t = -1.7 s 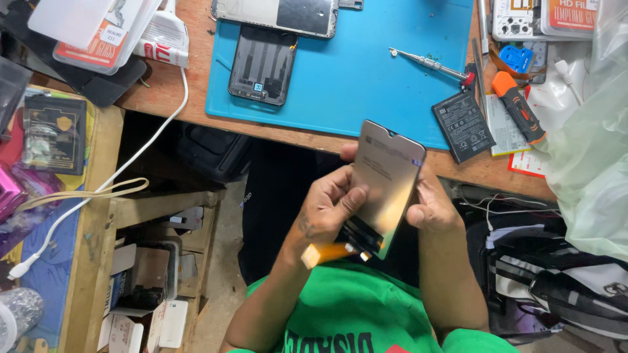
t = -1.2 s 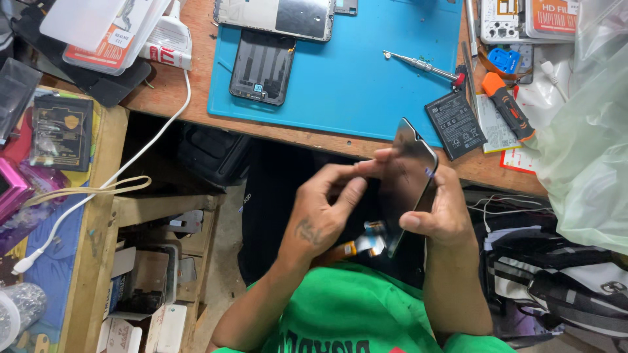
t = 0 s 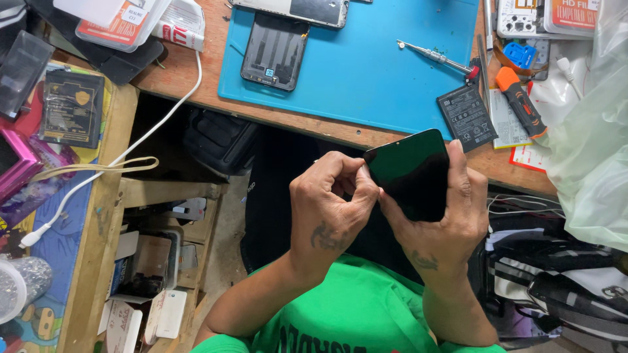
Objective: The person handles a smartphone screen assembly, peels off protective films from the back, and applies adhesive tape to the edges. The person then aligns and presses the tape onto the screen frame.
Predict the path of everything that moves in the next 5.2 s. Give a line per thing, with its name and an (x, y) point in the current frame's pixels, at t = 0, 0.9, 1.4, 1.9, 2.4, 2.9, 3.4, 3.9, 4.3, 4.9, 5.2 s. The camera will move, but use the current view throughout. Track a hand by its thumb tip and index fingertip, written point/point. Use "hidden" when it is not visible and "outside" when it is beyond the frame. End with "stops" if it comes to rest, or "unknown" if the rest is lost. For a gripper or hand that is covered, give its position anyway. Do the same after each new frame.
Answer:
smartphone screen assembly with orange flex cable: (410, 178) (395, 192) (400, 188) (420, 160) (409, 159) (401, 160) (386, 122) (377, 101) (364, 81) (376, 102) (376, 118)
left hand: (370, 167)/(366, 166) (383, 187)/(383, 173) (360, 185)/(371, 180) (342, 176)/(339, 190) (369, 188)/(373, 200) (380, 187)/(388, 178) (367, 151)/(377, 142) (362, 132)/(371, 126) (353, 119)/(361, 122) (363, 105)/(358, 125) (359, 119)/(351, 137)
right hand: (380, 189)/(454, 141) (411, 214)/(375, 170) (438, 188)/(391, 149) (469, 148)/(403, 126) (459, 148)/(397, 127) (447, 149)/(388, 121) (413, 161)/(404, 124) (399, 160)/(401, 112) (398, 172)/(398, 151) (433, 156)/(447, 146) (419, 156)/(439, 132)

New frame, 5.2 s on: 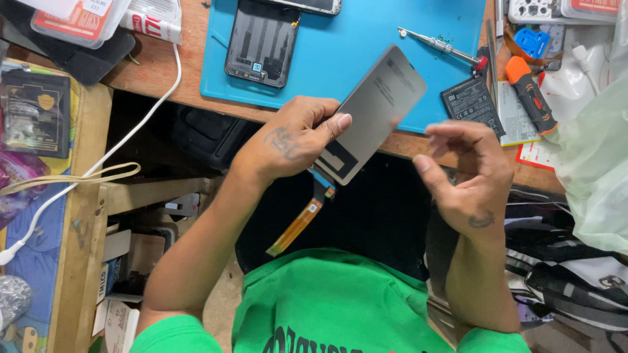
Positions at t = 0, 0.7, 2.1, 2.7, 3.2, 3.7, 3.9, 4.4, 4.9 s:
smartphone screen assembly with orange flex cable: (369, 114) (379, 130) (360, 111) stops
left hand: (350, 116)/(342, 134) (304, 64)/(314, 95) (281, 130)/(291, 136) (298, 145)/(287, 129) (302, 145)/(285, 129) (304, 145)/(287, 135) (304, 145)/(284, 136) (301, 147)/(281, 139) (302, 145)/(281, 142)
right hand: (416, 154)/(438, 129) (381, 162)/(372, 91) (361, 151)/(359, 75) (333, 147)/(322, 84) (322, 148)/(307, 93) (317, 150)/(301, 95) (317, 149)/(301, 97) (317, 158)/(299, 98) (315, 158)/(297, 98)

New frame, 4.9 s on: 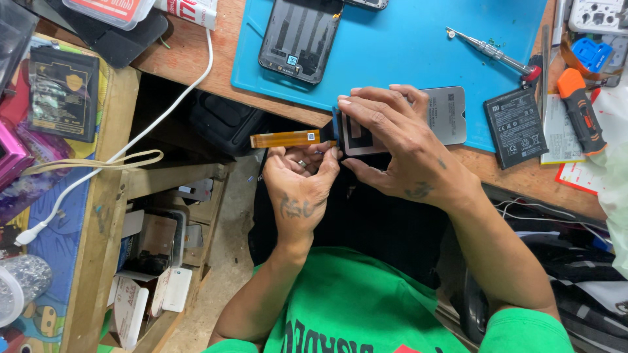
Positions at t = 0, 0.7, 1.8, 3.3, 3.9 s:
left hand: (337, 149)/(315, 143) (338, 150)/(316, 143) (342, 148)/(312, 133) (341, 143)/(319, 124) (340, 142)/(320, 130)
right hand: (350, 165)/(343, 102) (348, 143)/(322, 102) (344, 140)/(325, 97) (346, 150)/(338, 106) (345, 130)/(338, 92)

